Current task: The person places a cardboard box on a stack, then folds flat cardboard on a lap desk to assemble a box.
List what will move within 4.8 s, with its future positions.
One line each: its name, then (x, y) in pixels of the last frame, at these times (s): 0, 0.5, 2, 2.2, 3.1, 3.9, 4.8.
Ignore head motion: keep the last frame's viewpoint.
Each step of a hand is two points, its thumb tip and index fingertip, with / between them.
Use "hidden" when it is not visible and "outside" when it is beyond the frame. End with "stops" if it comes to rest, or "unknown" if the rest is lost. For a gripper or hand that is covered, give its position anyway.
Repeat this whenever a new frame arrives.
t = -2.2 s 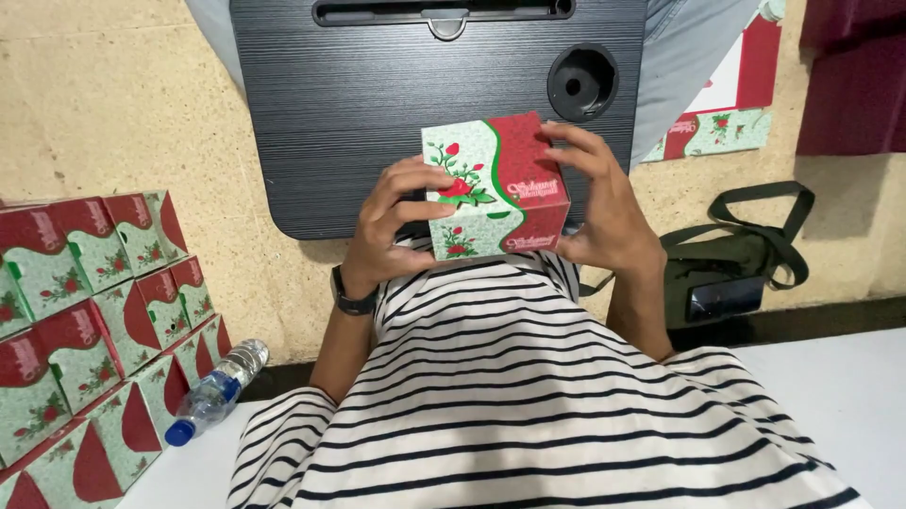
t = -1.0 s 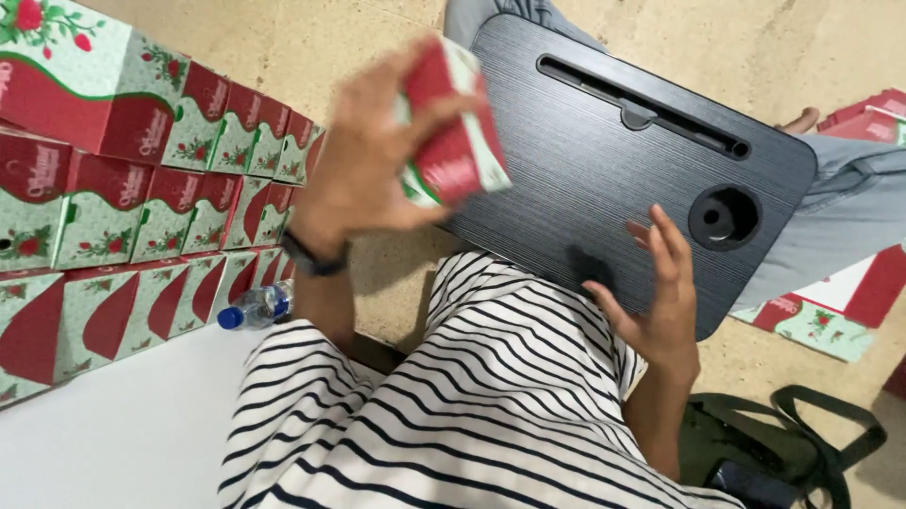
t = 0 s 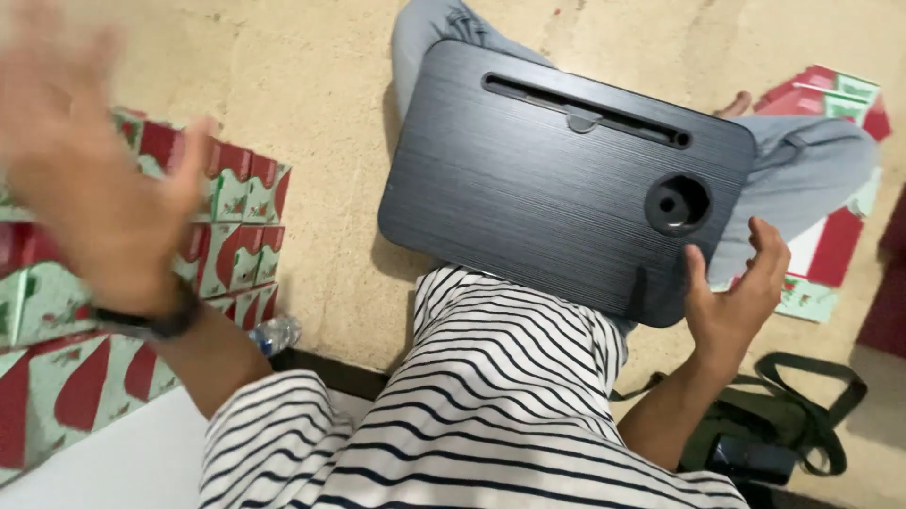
black lap desk: (566, 181) (562, 192) (613, 229) (609, 229) (608, 235) (598, 236) (588, 217)
right hand: (692, 248)/(753, 223) (719, 240)/(724, 273) (821, 315)/(810, 324) (814, 315)/(807, 316) (787, 313)/(781, 335) (774, 298)/(765, 304) (746, 261)/(751, 263)

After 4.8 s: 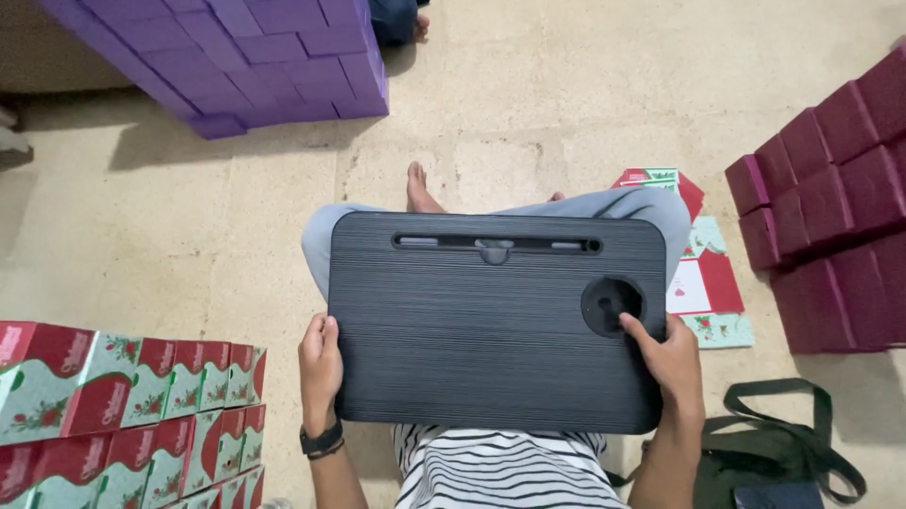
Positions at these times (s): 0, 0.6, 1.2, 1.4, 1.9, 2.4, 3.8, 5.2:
black lap desk: (495, 321) (489, 313) (488, 313) (487, 309) (507, 300) (493, 285) (490, 307) (486, 310)
left hand: (329, 320)/(340, 333) (348, 312)/(351, 316) (368, 317)/(362, 321) (365, 316)/(362, 322) (362, 295)/(355, 324) (332, 254)/(330, 292) (352, 294)/(346, 329) (352, 307)/(356, 339)
right hand: (623, 319)/(635, 319) (598, 302)/(613, 310) (597, 298)/(615, 311) (597, 296)/(611, 306) (639, 292)/(650, 287) (628, 271)/(638, 266) (606, 297)/(615, 299) (597, 286)/(611, 300)

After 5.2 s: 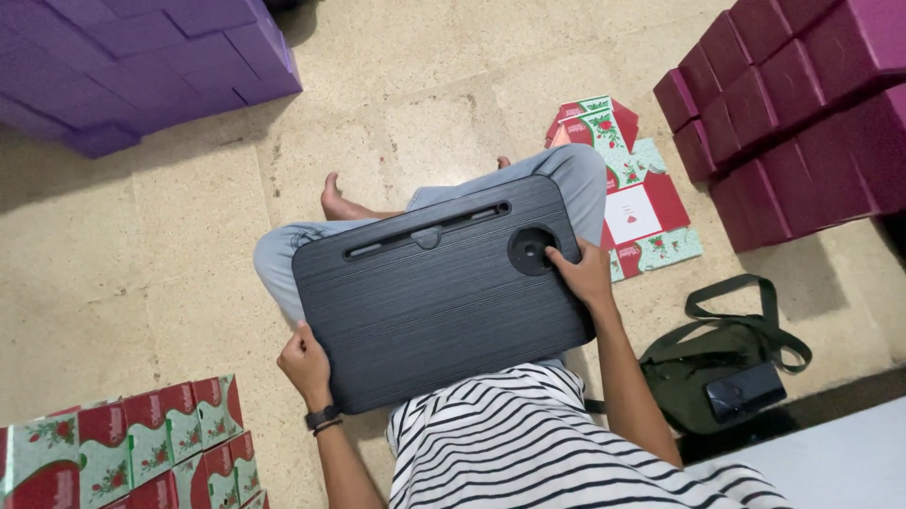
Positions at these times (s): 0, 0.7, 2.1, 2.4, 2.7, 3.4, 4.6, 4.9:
black lap desk: (442, 294) (435, 287) (438, 292) (439, 291) (439, 292) (434, 294) (432, 300) (420, 301)
flat red and green cardboard box blank: (630, 211) (630, 211) (634, 214) (655, 202) (675, 199) (540, 228) (487, 280) (483, 276)
left hand: (300, 324)/(314, 355) (296, 311)/(309, 344) (294, 315)/(311, 343) (296, 316)/(312, 341) (300, 317)/(314, 339) (295, 320)/(308, 342) (277, 328)/(296, 354) (270, 342)/(289, 362)
right hand: (545, 245)/(562, 255) (548, 243)/(575, 235) (632, 266)/(638, 274) (681, 251)/(683, 248) (720, 246)/(725, 244) (573, 281)/(555, 265) (569, 264)/(588, 280) (564, 254)/(570, 262)

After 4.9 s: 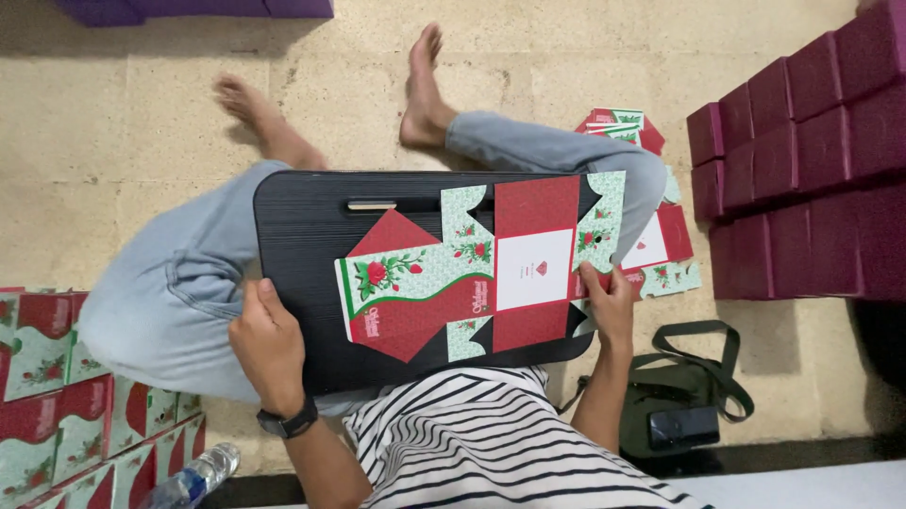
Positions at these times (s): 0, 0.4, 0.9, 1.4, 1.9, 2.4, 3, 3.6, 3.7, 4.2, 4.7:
black lap desk: (425, 279) (424, 269) (418, 266) (421, 260) (412, 265) (413, 259) (425, 250) (428, 239) (428, 239) (428, 250) (428, 250)
flat red and green cardboard box blank: (493, 269) (476, 263) (466, 257) (463, 259) (450, 260) (445, 254) (456, 243) (442, 238) (440, 239) (436, 241) (451, 245)
left hand: (261, 282)/(276, 306) (263, 260)/(278, 287) (259, 267)/(278, 290) (268, 260)/(285, 281) (286, 249)/(259, 243) (345, 239)/(272, 229) (361, 226)/(292, 216) (347, 238)/(305, 215) (344, 236)/(309, 215) (379, 256)/(331, 220) (368, 255)/(326, 206)
right hand: (578, 269)/(581, 277) (565, 260)/(570, 271) (554, 250)/(566, 267) (550, 250)/(566, 265) (532, 247)/(551, 267) (531, 246)/(552, 270) (533, 235)/(558, 253) (512, 241)/(568, 234) (513, 239)/(558, 227) (493, 219)/(543, 180) (512, 219)/(542, 168)

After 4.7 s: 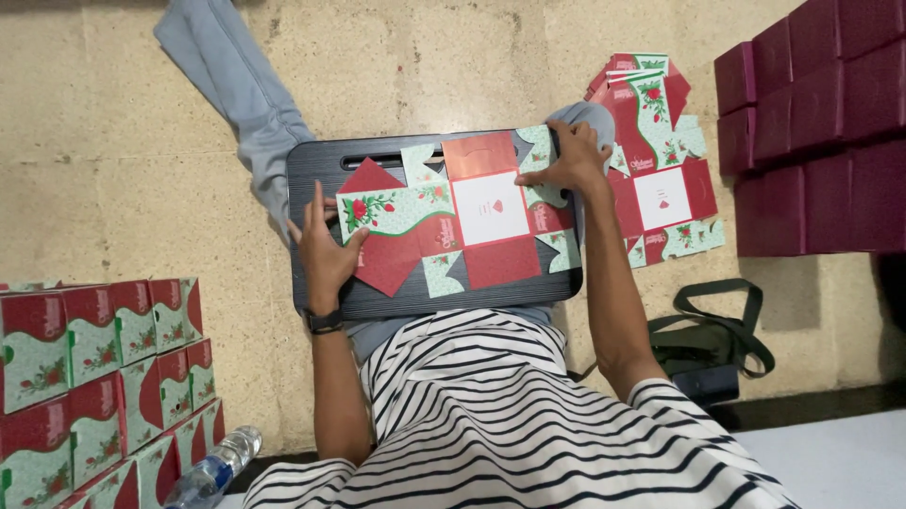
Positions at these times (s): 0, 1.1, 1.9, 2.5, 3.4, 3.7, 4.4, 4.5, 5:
black lap desk: (433, 222) (433, 222) (433, 222) (429, 224) (409, 218) (392, 227) stops
flat red and green cardboard box blank: (456, 215) (415, 231) (376, 226) (364, 233) (348, 235) (348, 238) (362, 234) (362, 230) (360, 222)
left hand: (368, 231)/(317, 180) (301, 249)/(321, 232) (426, 254)/(439, 256) (426, 255)/(435, 250) (408, 251)/(423, 244) (411, 249)/(426, 243) (425, 249)/(436, 247) (425, 246)/(436, 244) (425, 238)/(435, 235)
right hand: (520, 183)/(551, 124) (533, 280)/(523, 281) (505, 272)/(483, 258) (469, 144)/(478, 120) (448, 138)/(450, 120) (466, 214)/(460, 188) (490, 217)/(492, 204) (488, 221)/(490, 205) (479, 261)/(464, 245)

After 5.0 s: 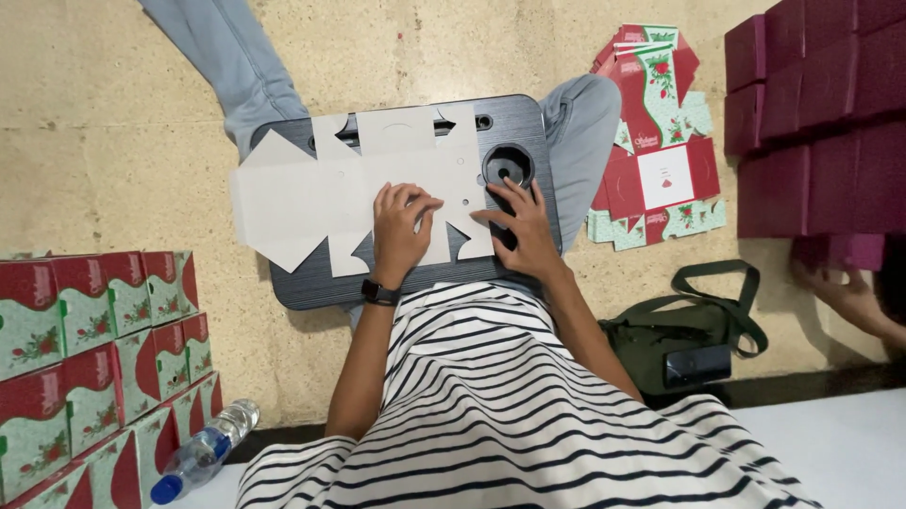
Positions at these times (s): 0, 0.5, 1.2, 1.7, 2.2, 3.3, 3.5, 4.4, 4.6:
left hand: (431, 209)/(441, 206) (453, 213)/(442, 211) (454, 209)/(439, 210) (454, 207)/(439, 210) (454, 208)/(438, 210) (453, 208)/(436, 205) (453, 208)/(438, 184) (454, 212)/(449, 154) (454, 212)/(447, 153)
right hand: (488, 233)/(473, 216) (464, 210)/(490, 195) (466, 202)/(489, 181) (468, 204)/(489, 181) (480, 170)/(493, 154) (477, 152)/(462, 154) (484, 169)/(455, 172) (462, 184)/(462, 149) (464, 185)/(463, 149)

